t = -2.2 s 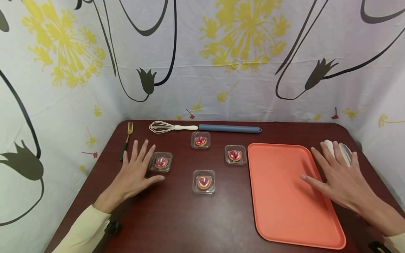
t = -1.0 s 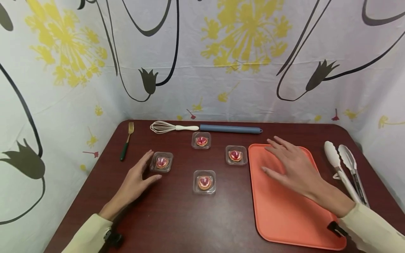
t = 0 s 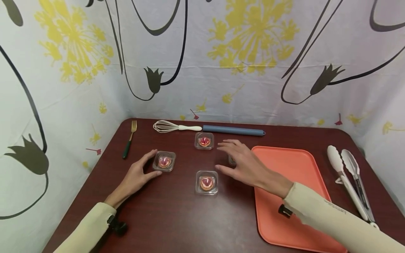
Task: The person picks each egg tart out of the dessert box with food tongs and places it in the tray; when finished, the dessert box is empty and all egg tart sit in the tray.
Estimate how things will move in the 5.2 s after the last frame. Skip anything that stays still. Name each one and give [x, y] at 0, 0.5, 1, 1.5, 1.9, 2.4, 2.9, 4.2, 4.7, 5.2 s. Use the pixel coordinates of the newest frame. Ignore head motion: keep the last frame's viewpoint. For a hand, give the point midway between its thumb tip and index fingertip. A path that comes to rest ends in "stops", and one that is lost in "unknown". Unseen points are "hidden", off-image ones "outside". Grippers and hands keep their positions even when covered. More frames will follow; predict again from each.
left hand: [162, 161] [164, 161] [167, 161] [169, 163] [170, 163] stops
right hand: [219, 157] [200, 157] [186, 160] [176, 163] stops

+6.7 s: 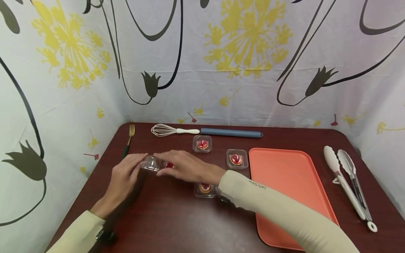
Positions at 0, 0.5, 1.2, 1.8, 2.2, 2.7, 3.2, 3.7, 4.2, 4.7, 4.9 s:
clear plastic dome lid: [152, 163] [142, 166] [131, 176] stops
left hand: [148, 159] [136, 166] [127, 173] [127, 173] [125, 169] [134, 163] [156, 158] [175, 152] [190, 146] [200, 143] [202, 142]
right hand: [159, 165] [151, 167] [144, 171] [147, 170] [155, 159] [170, 152] [186, 147] [199, 146] [205, 145] [207, 145] [208, 145]

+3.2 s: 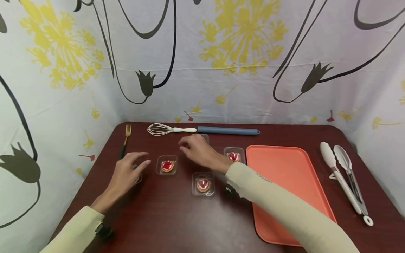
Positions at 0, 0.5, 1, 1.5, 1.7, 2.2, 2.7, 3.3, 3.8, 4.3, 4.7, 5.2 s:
clear plastic dome lid: [204, 139] [204, 139] [198, 142] [198, 142] [199, 142] [199, 142] [199, 141] [199, 141] [200, 141] [199, 140] [196, 137] [183, 134]
left hand: [152, 158] [172, 151] [187, 145] [197, 142] [199, 141] [201, 141] [200, 141] [199, 141] [199, 140] [200, 141] [197, 137] [182, 129]
right hand: [182, 146] [195, 145] [201, 144] [204, 144] [205, 143] [205, 144] [205, 143] [204, 142] [204, 142] [205, 139] [202, 136] [191, 136]

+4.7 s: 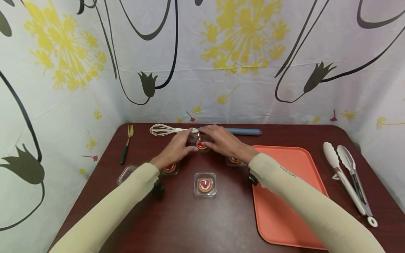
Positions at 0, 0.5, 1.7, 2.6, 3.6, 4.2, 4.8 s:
clear plastic dome lid: [197, 137] [185, 135] [166, 145] [169, 146] stops
left hand: [199, 137] [184, 130] [160, 145] [164, 147] [158, 141] [164, 144] [189, 174]
right hand: [204, 136] [193, 136] [174, 137] [180, 142] [184, 140] [192, 150] [203, 171]

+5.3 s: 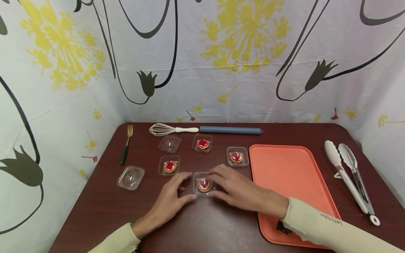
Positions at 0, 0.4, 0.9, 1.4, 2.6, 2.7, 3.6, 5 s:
clear plastic dome lid: [204, 183] [204, 183] [206, 183] [206, 184] [200, 173] [198, 173] [179, 188] [176, 188]
left hand: [198, 185] [202, 185] [207, 185] [208, 184] [197, 172] [194, 174] [175, 189] [175, 182]
right hand: [211, 186] [212, 188] [214, 187] [215, 187] [211, 175] [210, 176] [192, 177] [207, 173]

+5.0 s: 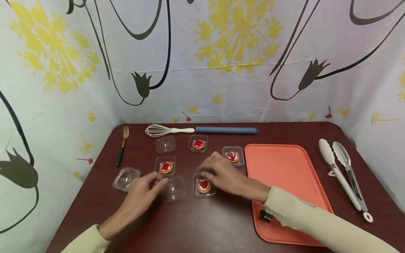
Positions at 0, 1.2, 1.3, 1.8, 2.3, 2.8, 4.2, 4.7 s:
left hand: [170, 183] [203, 171] [205, 169] [215, 161] [225, 154] [230, 153] stops
right hand: [203, 173] [233, 163] [235, 163] [240, 160] stops

